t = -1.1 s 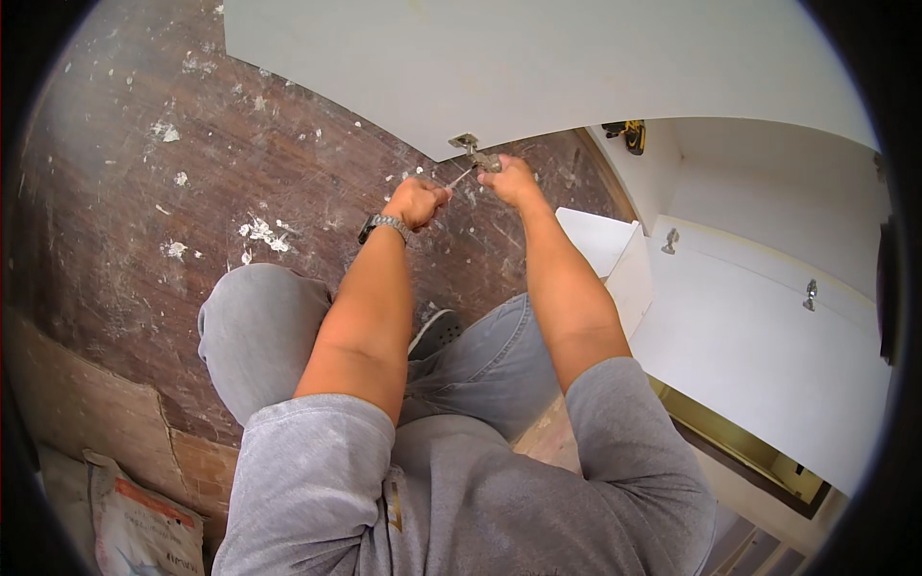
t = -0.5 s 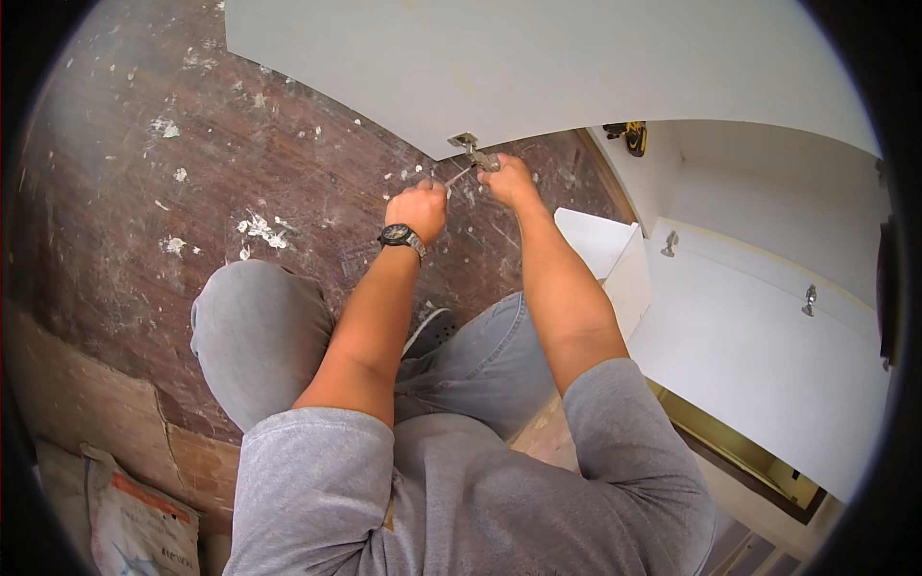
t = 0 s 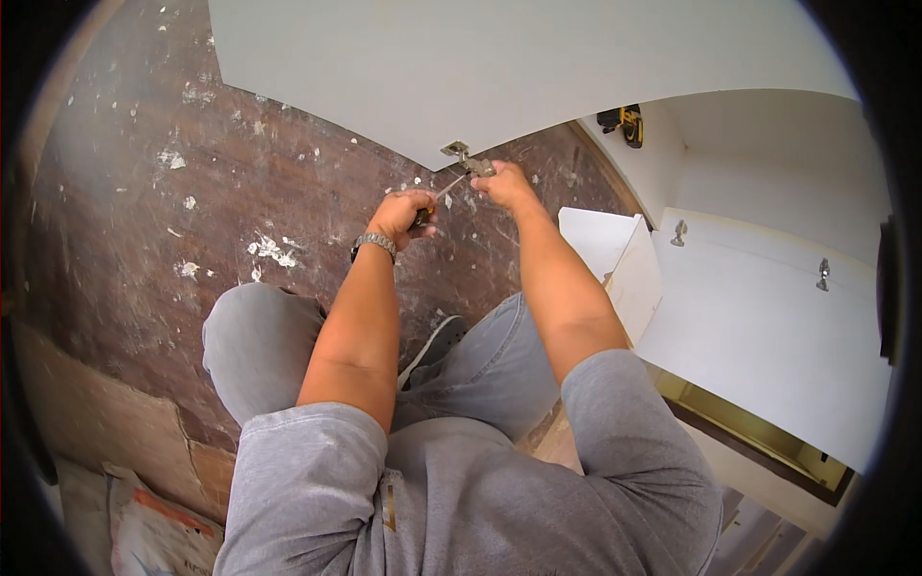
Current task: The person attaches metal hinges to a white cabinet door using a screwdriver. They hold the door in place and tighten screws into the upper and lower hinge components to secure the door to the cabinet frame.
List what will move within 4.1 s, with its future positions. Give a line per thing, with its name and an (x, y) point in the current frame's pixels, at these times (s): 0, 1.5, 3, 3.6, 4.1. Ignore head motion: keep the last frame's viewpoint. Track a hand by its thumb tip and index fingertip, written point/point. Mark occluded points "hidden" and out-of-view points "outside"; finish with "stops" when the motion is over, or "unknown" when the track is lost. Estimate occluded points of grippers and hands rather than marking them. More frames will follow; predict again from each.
screwdriver with dark handle: (436, 199) (441, 196) (438, 193) (421, 211) (393, 291)
left hand: (429, 194)/(436, 197) (441, 203)/(437, 205) (438, 195)/(434, 213) (423, 213)/(419, 231) (401, 301)/(398, 321)
right hand: (472, 183)/(474, 176) (469, 177)/(478, 170) (467, 182)/(470, 170) (461, 186)/(467, 163) (606, 345)/(609, 348)

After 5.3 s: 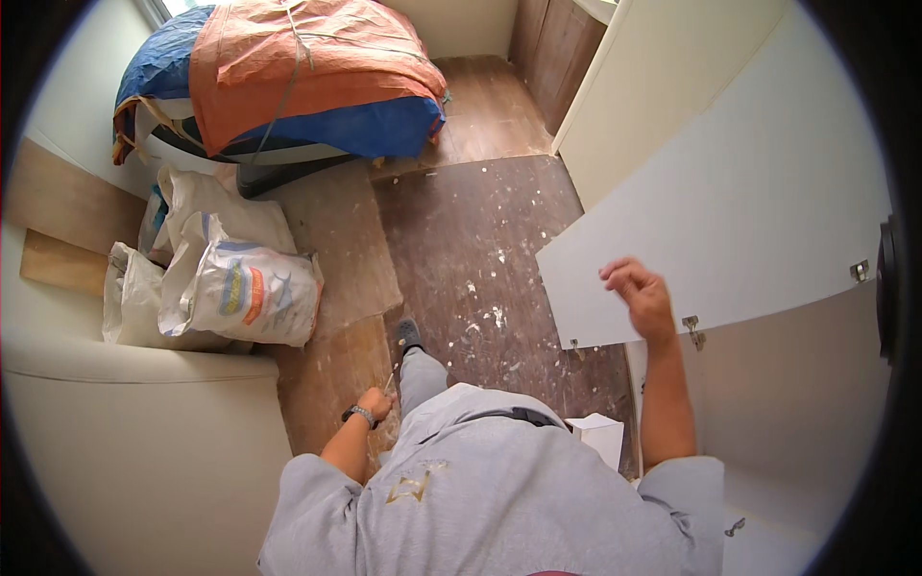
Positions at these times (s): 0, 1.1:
screwdriver with dark handle: (386, 387) (315, 373)
left hand: (391, 397)/(385, 407) (325, 367)/(331, 384)
right hand: (612, 277)/(608, 284) (470, 254)/(471, 267)

